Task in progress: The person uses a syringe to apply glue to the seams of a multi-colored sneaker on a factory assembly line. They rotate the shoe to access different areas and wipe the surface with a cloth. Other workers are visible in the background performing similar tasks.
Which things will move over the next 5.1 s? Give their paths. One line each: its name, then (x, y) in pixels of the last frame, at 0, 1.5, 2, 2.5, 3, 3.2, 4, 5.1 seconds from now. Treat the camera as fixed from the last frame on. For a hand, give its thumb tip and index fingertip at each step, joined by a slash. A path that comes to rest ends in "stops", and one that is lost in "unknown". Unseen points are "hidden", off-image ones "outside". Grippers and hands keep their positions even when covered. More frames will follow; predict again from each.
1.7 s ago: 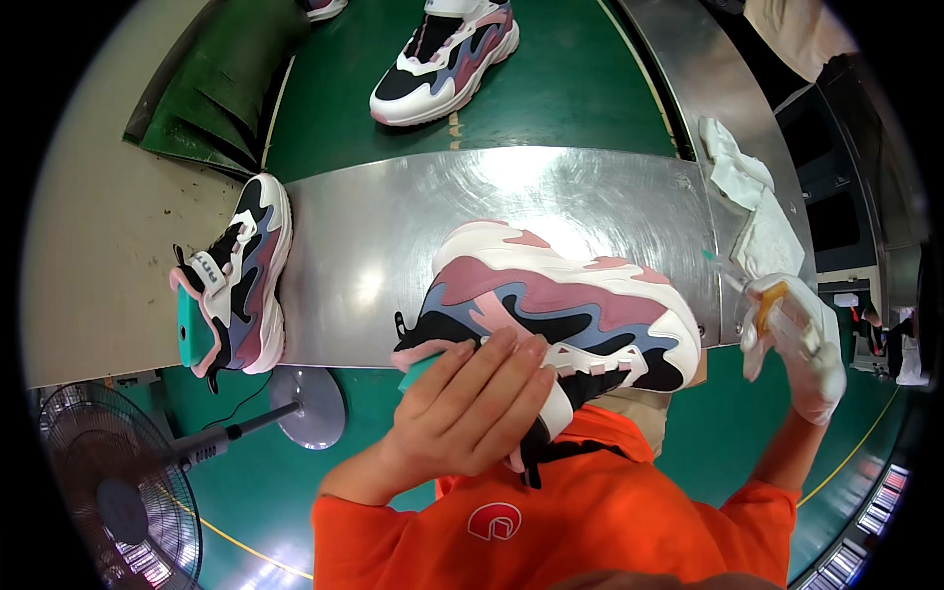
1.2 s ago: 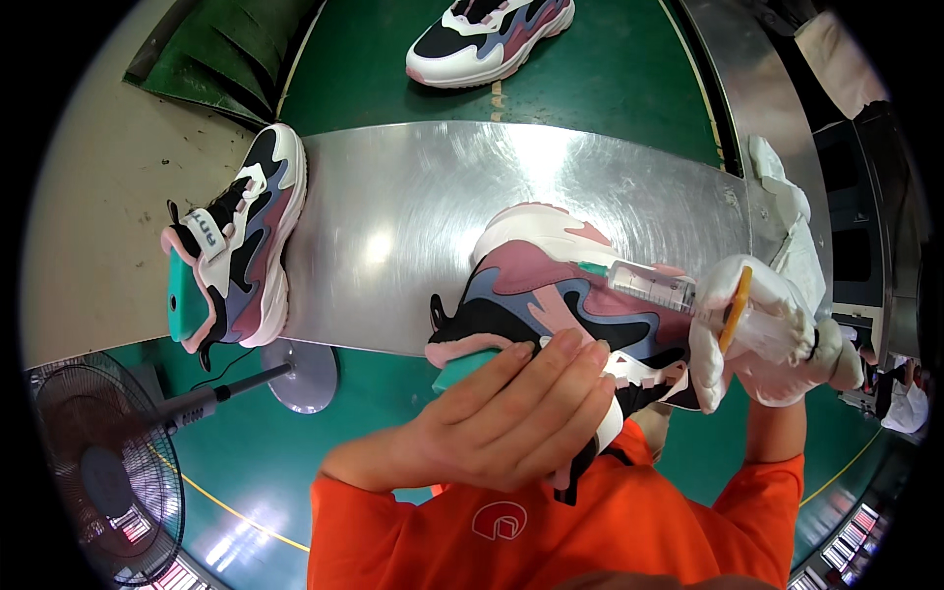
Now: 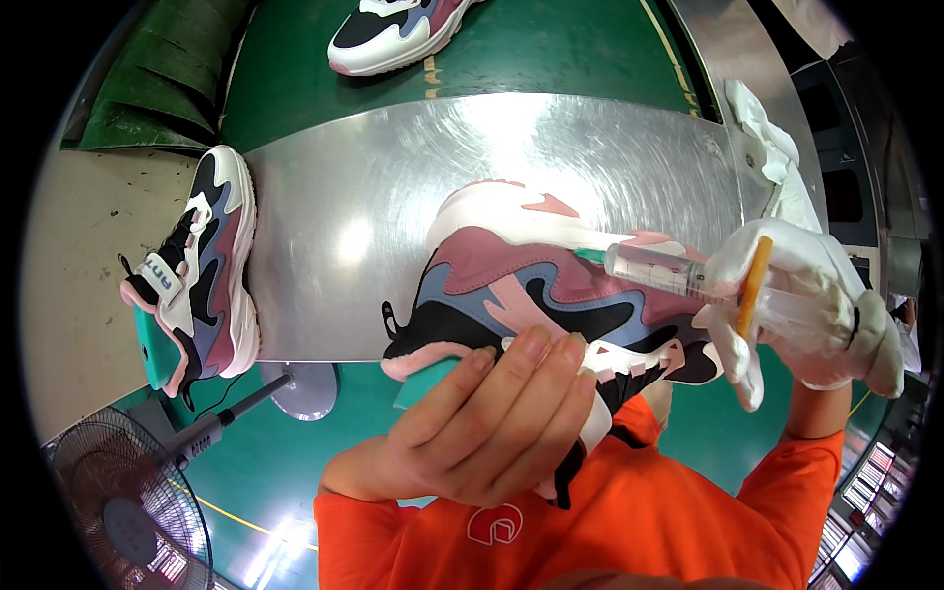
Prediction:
multi-colored sneaker: (543, 283) (574, 290) (584, 298) (594, 306) (598, 308) (598, 308) (624, 314) (635, 314)
glue syringe with green tip: (715, 286) (772, 306) (781, 308) (785, 318) (784, 324) (774, 325) (779, 359) (778, 385)
left hand: (551, 392)/(568, 384) (541, 393)/(565, 369) (538, 386)/(559, 364) (526, 381)/(548, 362) (529, 382)/(548, 359) (530, 390)/(538, 362) (592, 401)/(573, 392) (587, 397)/(583, 392)
right hand: (815, 302)/(682, 287) (887, 389)/(743, 305) (878, 323)/(765, 277) (871, 336)/(780, 292) (861, 351)/(768, 317) (851, 337)/(772, 291) (823, 406)/(776, 350) (818, 461)/(777, 363)

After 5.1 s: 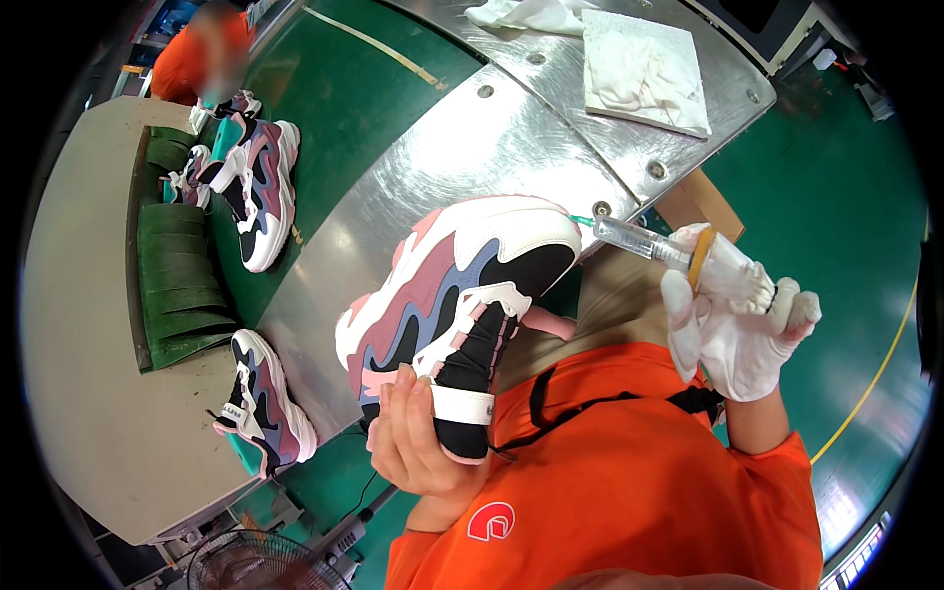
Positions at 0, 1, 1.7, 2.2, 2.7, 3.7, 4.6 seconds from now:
multi-colored sneaker: (454, 299) (440, 280) (448, 231) (444, 237) (457, 273) (473, 267) (477, 265)
glue syringe with green tip: (679, 255) (645, 279) (613, 277) (613, 284) (707, 170) (664, 202) (695, 201)
left hand: (456, 382)/(419, 381) (453, 359)/(379, 325) (412, 297)/(357, 252) (416, 296)/(360, 252) (460, 360)/(390, 328) (476, 359)/(400, 325) (486, 358)/(408, 327)
right hand: (822, 320)/(687, 226) (704, 438)/(633, 262) (636, 403)/(603, 293) (635, 402)/(598, 305) (697, 289)/(692, 162) (803, 253)/(666, 210) (792, 234)/(692, 191)

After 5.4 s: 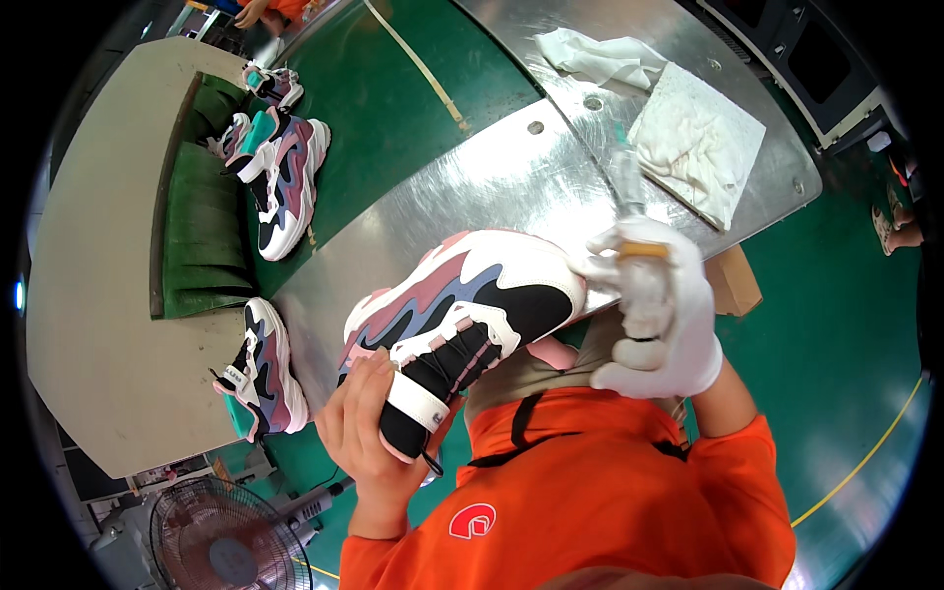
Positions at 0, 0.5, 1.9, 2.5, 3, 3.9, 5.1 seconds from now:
multi-colored sneaker: (454, 317) (457, 316) (468, 312) (469, 313) (474, 310) (465, 311) (482, 308)
glue syringe with green tip: (639, 243) (710, 239) (679, 320) (683, 332) (669, 224) (656, 116) (708, 296)
right hand: (594, 373)/(633, 221) (647, 354)/(705, 214) (734, 385)/(683, 307) (724, 418)/(688, 303) (627, 388)/(653, 230) (607, 212)/(622, 127) (798, 397)/(701, 311)

